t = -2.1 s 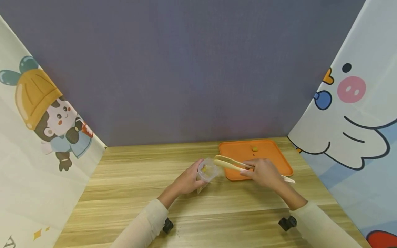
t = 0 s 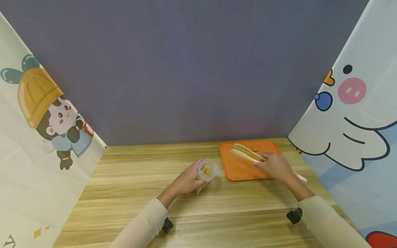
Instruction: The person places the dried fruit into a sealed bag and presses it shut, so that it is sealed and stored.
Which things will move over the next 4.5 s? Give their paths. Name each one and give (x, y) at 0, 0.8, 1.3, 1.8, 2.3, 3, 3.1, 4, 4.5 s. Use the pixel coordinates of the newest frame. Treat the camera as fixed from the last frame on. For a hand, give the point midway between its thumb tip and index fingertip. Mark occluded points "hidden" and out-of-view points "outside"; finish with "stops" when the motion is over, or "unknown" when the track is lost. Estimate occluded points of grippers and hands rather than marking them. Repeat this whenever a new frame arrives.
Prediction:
cream-colored tongs: (267, 163) (279, 162) (281, 162) (282, 164) (282, 165) (283, 165) (284, 165) (281, 165) (277, 166)
yellow dried fruit piece: (255, 149) hidden hidden hidden hidden (255, 148) (255, 148) (250, 148) (245, 148)
right hand: (258, 160) (270, 156) (274, 156) (275, 158) (275, 158) (276, 160) (276, 160) (273, 161) (268, 162)

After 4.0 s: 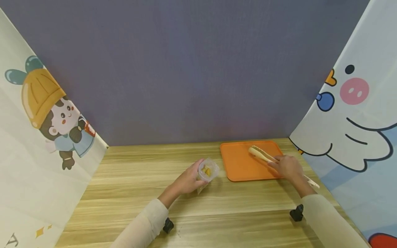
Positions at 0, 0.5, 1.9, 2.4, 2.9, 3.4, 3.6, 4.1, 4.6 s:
cream-colored tongs: (282, 166) (278, 166) (264, 169) (257, 172) (251, 172) (252, 172) (255, 172) (264, 170) (284, 172)
yellow dried fruit piece: (251, 149) (245, 149) (228, 155) (217, 161) hidden hidden hidden hidden hidden
right hand: (274, 162) (269, 162) (254, 168) (248, 172) (241, 173) (243, 171) (246, 170) (260, 168) (281, 169)

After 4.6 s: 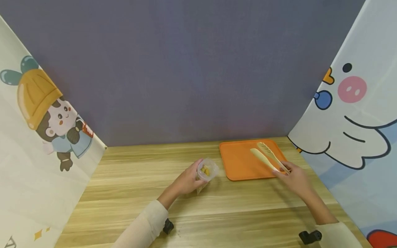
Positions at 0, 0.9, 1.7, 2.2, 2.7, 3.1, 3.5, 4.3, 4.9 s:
clear zip-top plastic bag: (207, 174) (206, 174) (206, 173) (206, 173) (207, 173) (209, 173) (210, 174) (216, 181) (217, 186)
cream-colored tongs: (283, 170) (322, 192) (329, 206) stops
left hand: (206, 171) (206, 171) (205, 171) (205, 171) (206, 170) (210, 170) (212, 171) (217, 181) (219, 185)
right hand: (280, 168) (319, 185) (328, 204) (327, 206) (330, 199) (309, 173) (277, 164) (233, 169) (229, 179)

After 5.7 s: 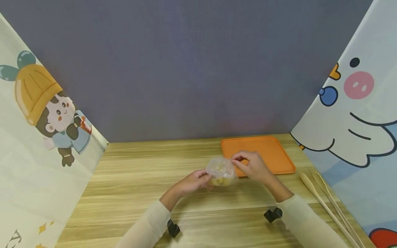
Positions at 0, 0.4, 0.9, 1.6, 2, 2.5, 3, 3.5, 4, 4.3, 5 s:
clear zip-top plastic bag: (221, 172) (222, 169) (222, 166) (222, 163) (225, 160) (224, 162) (226, 166) (226, 164) (220, 162) (221, 159) (222, 158)
left hand: (216, 175) (214, 177) (210, 174) (208, 173) (207, 175) (207, 178) (210, 167) (213, 162) (210, 158) (209, 155) (210, 154)
right hand: (233, 163) (235, 158) (237, 157) (241, 150) (248, 144) (247, 146) (242, 146) (242, 146) (242, 148) (235, 162) (230, 176)

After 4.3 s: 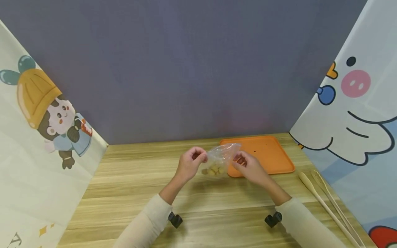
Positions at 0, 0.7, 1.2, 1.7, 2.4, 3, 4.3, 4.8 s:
clear zip-top plastic bag: (220, 160) (222, 158) (221, 160) (218, 164) (211, 164) (215, 165) stops
left hand: (208, 156) (209, 154) (205, 151) (201, 149) (204, 150) (203, 150) (205, 154) (204, 154)
right hand: (235, 162) (230, 177) (233, 180) (231, 183) (234, 162) (235, 153) stops

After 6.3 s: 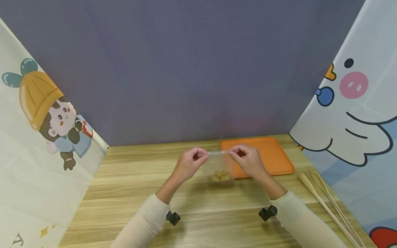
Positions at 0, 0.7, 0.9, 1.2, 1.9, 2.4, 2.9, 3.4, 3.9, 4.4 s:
left hand: (210, 157) (210, 157) (211, 158) (214, 159) (214, 160) (218, 161) (219, 161) (215, 159) (208, 157) (212, 156)
right hand: (231, 153) (228, 157) (228, 157) (228, 157) (224, 161) (224, 160) (221, 161) (224, 160) (226, 159) (215, 158)

